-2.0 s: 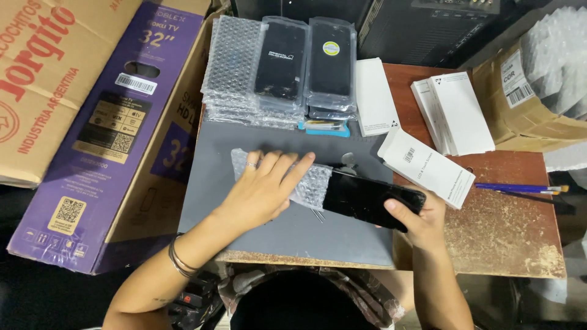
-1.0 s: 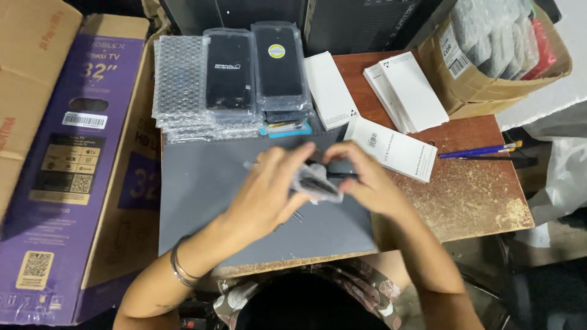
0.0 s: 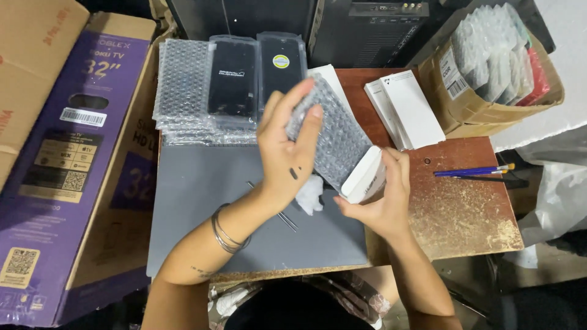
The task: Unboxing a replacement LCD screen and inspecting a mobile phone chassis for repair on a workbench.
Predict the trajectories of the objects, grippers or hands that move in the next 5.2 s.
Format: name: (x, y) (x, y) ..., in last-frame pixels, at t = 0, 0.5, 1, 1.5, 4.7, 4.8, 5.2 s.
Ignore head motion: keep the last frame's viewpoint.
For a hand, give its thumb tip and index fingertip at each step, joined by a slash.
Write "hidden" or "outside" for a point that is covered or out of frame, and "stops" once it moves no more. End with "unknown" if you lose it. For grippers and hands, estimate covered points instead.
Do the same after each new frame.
white LCD box with barcode: (365, 176) (391, 181) (411, 215) (411, 212) (429, 186) (430, 191) (421, 211)
left hand: (322, 111)/(316, 83) (396, 212)/(388, 181) (403, 238)/(415, 200) (407, 233)/(416, 213) (404, 180)/(433, 169) (398, 184)/(435, 175) (393, 206)/(433, 198)
right hand: (334, 199)/(375, 150) (353, 200)/(414, 151) (376, 242)/(427, 209) (428, 205)/(433, 215) unknown

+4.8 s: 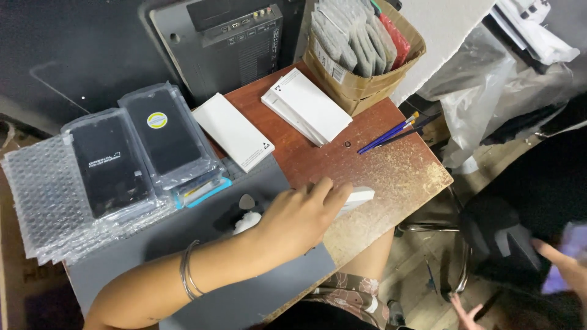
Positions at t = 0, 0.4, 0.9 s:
white LCD box with barcode: (347, 202) (345, 227) (345, 235)
smartphone with lit screen: (569, 257) (495, 135) (475, 127)
left hand: (317, 206)/(343, 187) (321, 231)/(348, 212) (320, 241)/(350, 222)
right hand: (530, 228)/(549, 224) (468, 142)/(519, 111) (450, 135)/(492, 108)

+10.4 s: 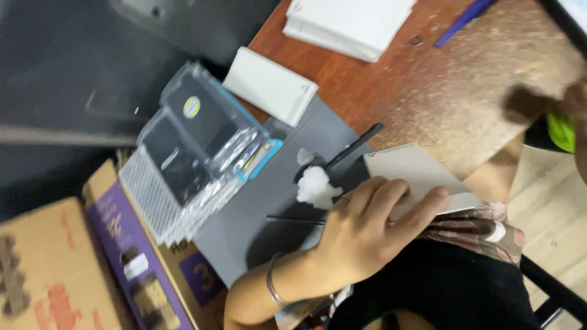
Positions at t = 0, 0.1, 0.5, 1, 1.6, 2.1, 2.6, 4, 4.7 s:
white LCD box with barcode: (420, 182) (417, 183) (429, 184) (349, 145) (264, 138) (257, 135) (260, 148) (260, 98) (260, 98)
black cleaning brush: (342, 155) (342, 155) (342, 155) (342, 155) (342, 155) (342, 155) (342, 155) (324, 166) outside
left hand: (411, 209)/(442, 194) (421, 209)/(442, 195) (405, 223)/(438, 200) (311, 201)/(291, 172) (183, 287)/(156, 315) (138, 282)/(153, 252) (171, 257)/(159, 249) (202, 289)/(206, 276) outside

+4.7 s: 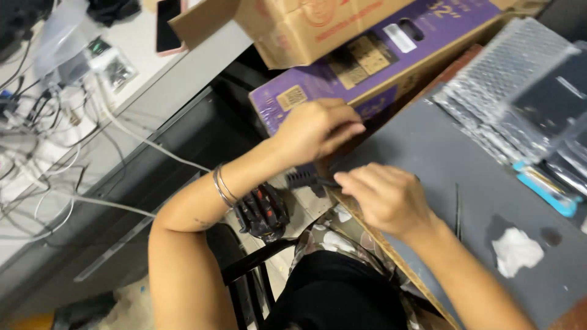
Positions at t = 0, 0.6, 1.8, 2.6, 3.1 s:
black cleaning brush: (332, 182) (328, 132) hidden outside outside
left hand: (360, 129)/(357, 125) (322, 114)/(316, 116) (366, 137)/(357, 139) (469, 224)/(462, 219) (475, 222)/(474, 217)
right hand: (346, 187)/(339, 179) (348, 143)/(339, 125) (369, 237)/(359, 225) outside outside

